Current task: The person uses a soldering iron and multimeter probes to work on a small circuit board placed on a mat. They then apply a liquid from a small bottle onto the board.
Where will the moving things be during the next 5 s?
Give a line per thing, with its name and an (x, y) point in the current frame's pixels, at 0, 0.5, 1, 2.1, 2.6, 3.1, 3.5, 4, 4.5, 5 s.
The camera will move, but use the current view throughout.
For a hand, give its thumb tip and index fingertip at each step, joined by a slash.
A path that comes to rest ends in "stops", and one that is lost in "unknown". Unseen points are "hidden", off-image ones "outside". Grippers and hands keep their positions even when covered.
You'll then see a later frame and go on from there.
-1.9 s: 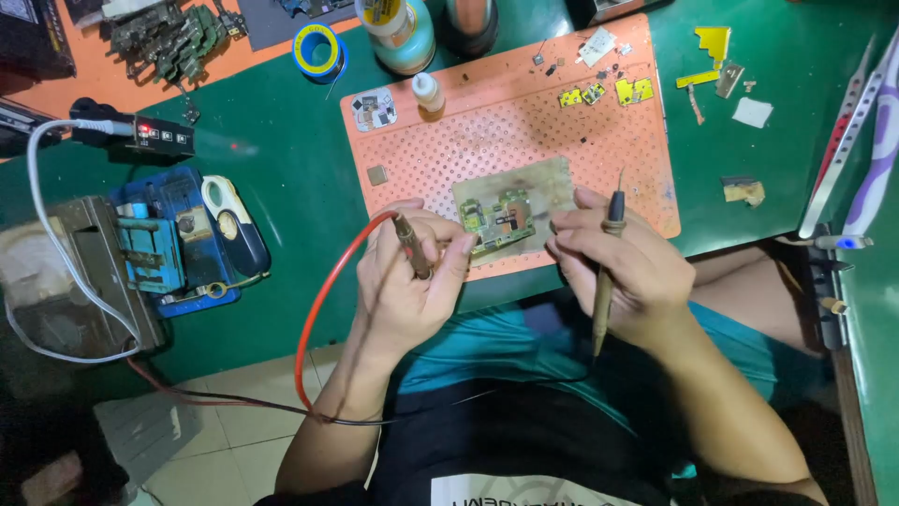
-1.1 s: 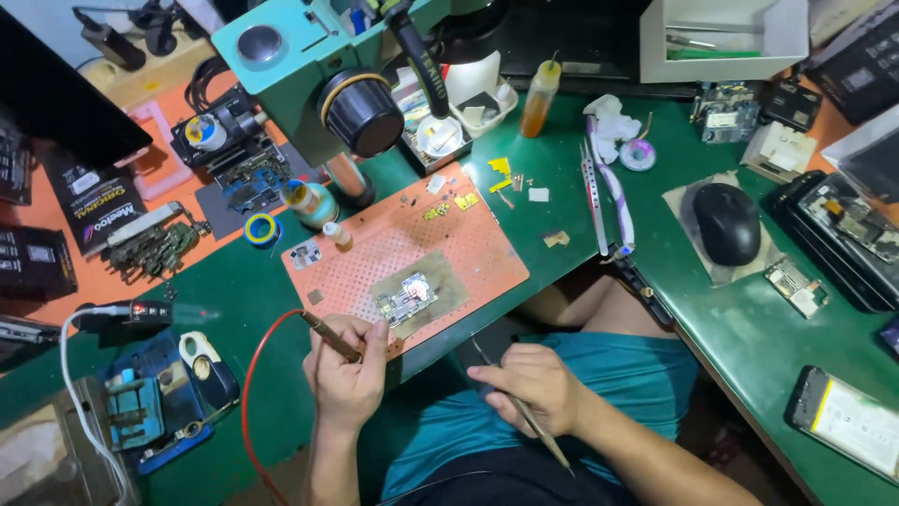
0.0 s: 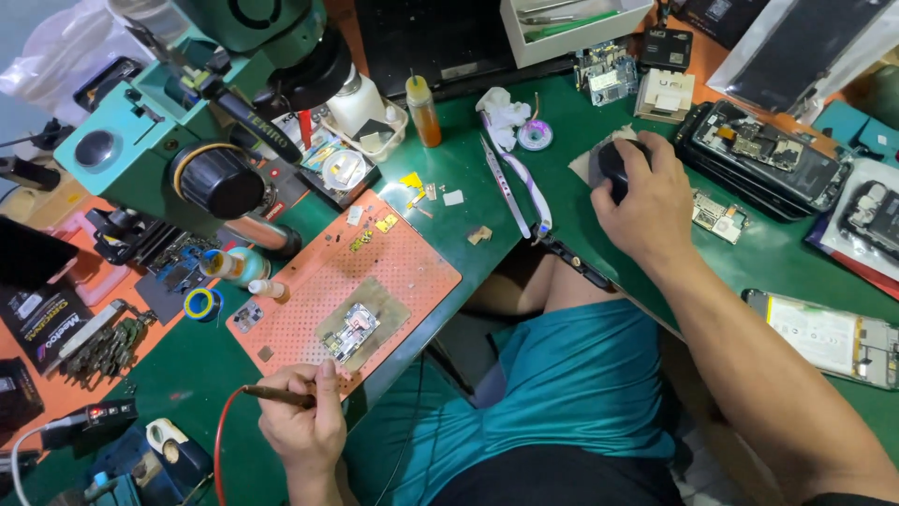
black computer mouse: (622, 169) (627, 170) (623, 170) (622, 165) (616, 168) (614, 168) (607, 171) (600, 175) stops
left hand: (325, 364)/(311, 397) (330, 364)/(311, 394) (329, 364)/(308, 392) (305, 386)/(318, 389) (296, 403)/(321, 399) (298, 404)/(323, 404) (301, 400)/(324, 404) stops
right hand: (609, 181)/(621, 144) (609, 180)/(621, 147) (609, 180)/(621, 141) (606, 176)/(611, 149) (602, 178)/(612, 149) (602, 181)/(617, 146) (599, 186)/(609, 146) (593, 190)/(601, 149) stops

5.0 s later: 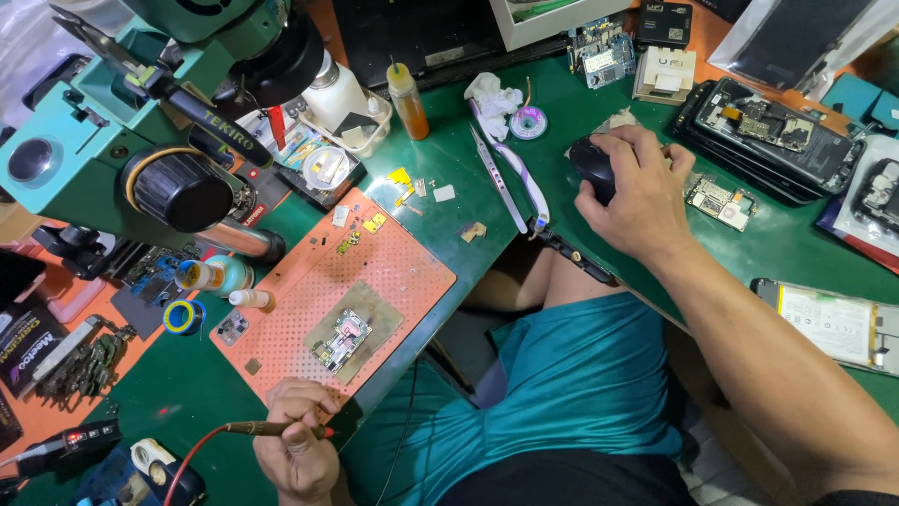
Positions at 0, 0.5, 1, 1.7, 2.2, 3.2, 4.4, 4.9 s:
black computer mouse: (597, 169) (597, 169) (604, 165) (617, 158) (625, 163) (625, 163) (625, 163) (619, 158)
left hand: (292, 420)/(319, 422) (293, 420)/(319, 422) (292, 421)/(320, 421) (291, 419)/(321, 421) (293, 417)/(323, 422) (288, 420)/(321, 423) (307, 420)/(322, 417) (310, 403)/(318, 400)
right hand: (587, 183)/(596, 140) (587, 184)/(596, 140) (597, 180)/(602, 139) (603, 172)/(617, 136) (538, 241)/(544, 217) (423, 364)/(434, 336) (568, 219)/(578, 160) (606, 175)/(614, 133)

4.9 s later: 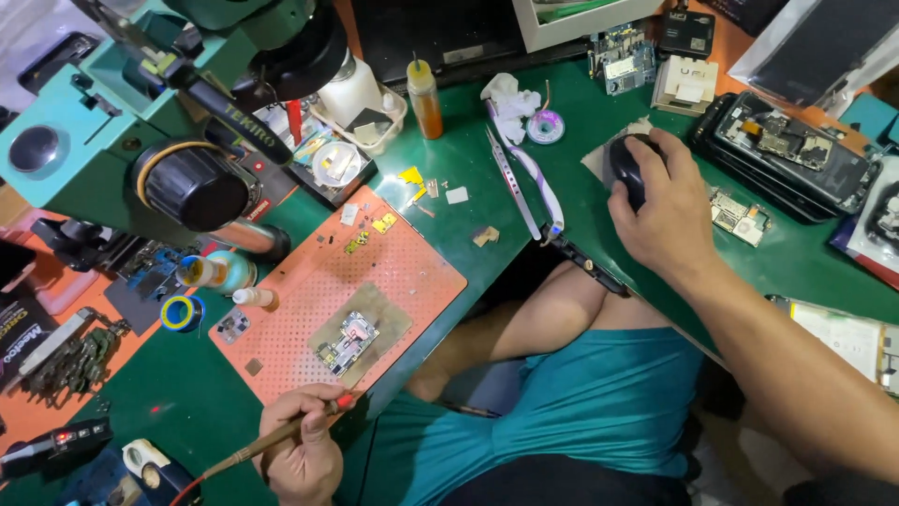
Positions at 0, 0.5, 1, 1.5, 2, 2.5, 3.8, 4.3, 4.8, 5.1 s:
red-lead multimeter probe: (285, 433) (287, 433) (288, 432) (288, 432) (289, 431) (292, 431) (263, 410) (276, 409) (276, 401) (287, 396)
black computer mouse: (636, 169) (634, 166) (632, 164) (632, 165) (623, 168) (625, 167) (601, 178) (601, 178) (622, 168) (620, 169)
left hand: (313, 408)/(320, 405) (309, 413)/(320, 406) (310, 409)/(321, 405) (315, 408)/(328, 406) (315, 408)/(328, 404) (318, 407)/(329, 404) (310, 372)/(290, 415) (325, 372)/(300, 419) (327, 362)/(307, 410) (340, 363)/(312, 405)
right hand: (621, 185)/(632, 142) (616, 180)/(624, 144) (613, 180)/(624, 141) (611, 183)/(637, 132) (610, 188)/(629, 137) (607, 187)/(633, 140) (589, 233)/(590, 203) (486, 388)/(483, 376) (607, 183)/(634, 140) (610, 188)/(619, 145)

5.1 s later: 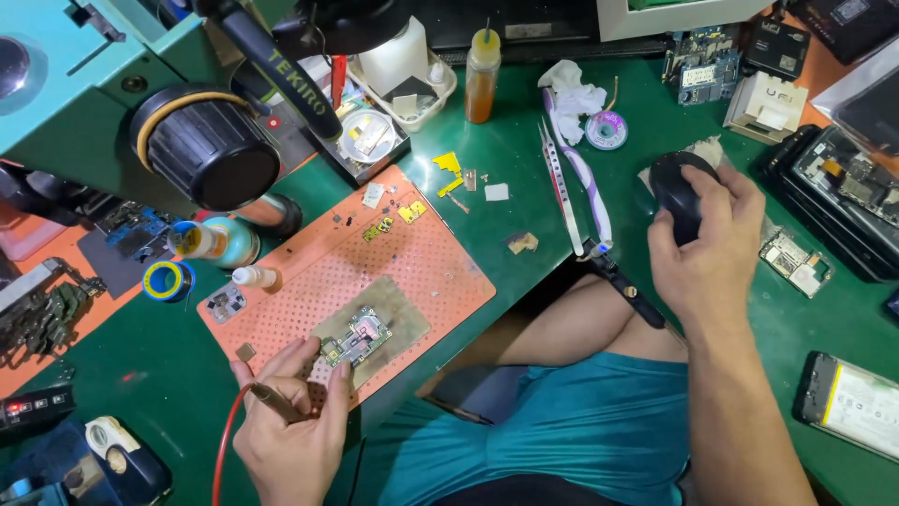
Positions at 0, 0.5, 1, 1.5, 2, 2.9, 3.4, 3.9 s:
red-lead multimeter probe: (281, 405) (283, 405) (287, 405) (289, 399) (291, 400) (311, 414) (318, 413) (297, 417)
left hand: (344, 371)/(308, 418) (345, 371)/(311, 418) (349, 377)/(310, 416) (348, 375)/(315, 344) (351, 374)/(319, 346) (351, 378)/(307, 422) (357, 382)/(310, 429) (333, 376)/(295, 427)
right hand: (669, 215)/(691, 169) (661, 215)/(683, 156) (661, 218)/(696, 152) (661, 218)/(697, 154) (663, 214)/(735, 151) (455, 409)/(462, 395) stops

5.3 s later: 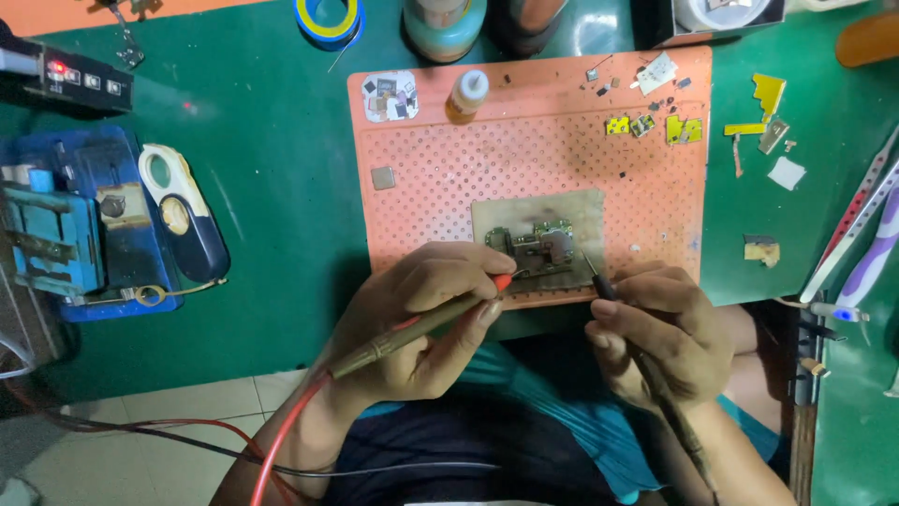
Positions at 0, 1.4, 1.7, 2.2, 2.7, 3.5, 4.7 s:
red-lead multimeter probe: (424, 326) (440, 325) (442, 328) (442, 339) (432, 346) (433, 347) (451, 340)
black-lead multimeter probe: (648, 371) (646, 385) (632, 394) (592, 387) (590, 388) (592, 384) (587, 395)
left hand: (490, 306)/(491, 295) (503, 306)/(502, 295) (501, 301)/(501, 295) (494, 298)/(491, 299) (484, 317)/(474, 306) (476, 328)/(476, 312) (482, 335)/(476, 333)
right hand: (604, 333)/(600, 311) (583, 341)/(578, 308) (575, 343)/(572, 308) (558, 349)/(562, 313) (555, 343)/(553, 307) (554, 339)/(554, 307) (549, 357)/(550, 319)

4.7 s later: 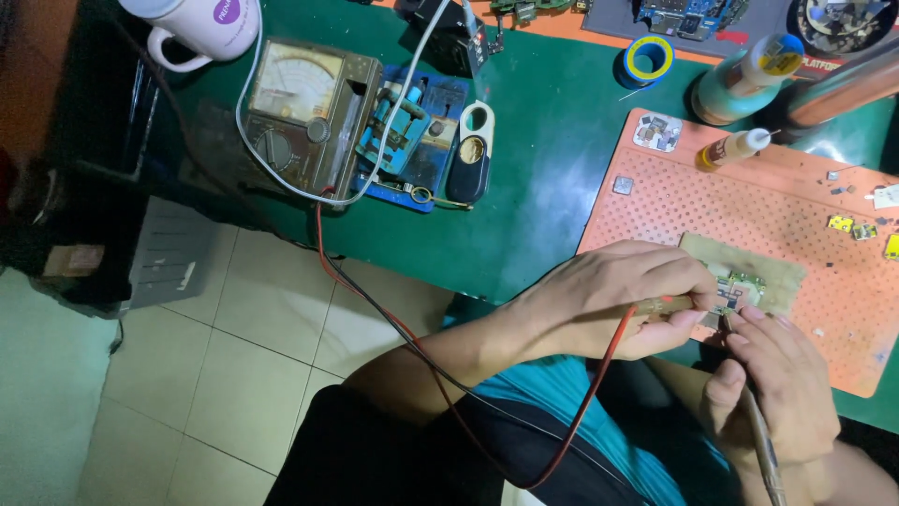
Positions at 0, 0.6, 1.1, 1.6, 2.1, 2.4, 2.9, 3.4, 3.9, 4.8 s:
black-lead multimeter probe: (753, 415) (750, 411) (750, 410) (748, 408) (746, 403) (748, 407) (746, 423) (735, 402) (735, 404) (736, 419)
left hand: (692, 311)/(701, 300) (686, 315)/(701, 302) (686, 315)/(699, 301) (679, 313)/(698, 301) (674, 323)/(694, 309) (673, 323)/(696, 309) (676, 321)/(694, 305) (676, 343)/(703, 302) (667, 329)/(686, 311) (669, 340)/(681, 324)
right hand: (728, 365)/(732, 340) (727, 364)/(728, 338) (730, 363)/(727, 339) (726, 366)/(728, 339) (728, 369)/(730, 339) (727, 367)/(728, 337) (726, 374)/(721, 343) (710, 380)/(725, 334) stops

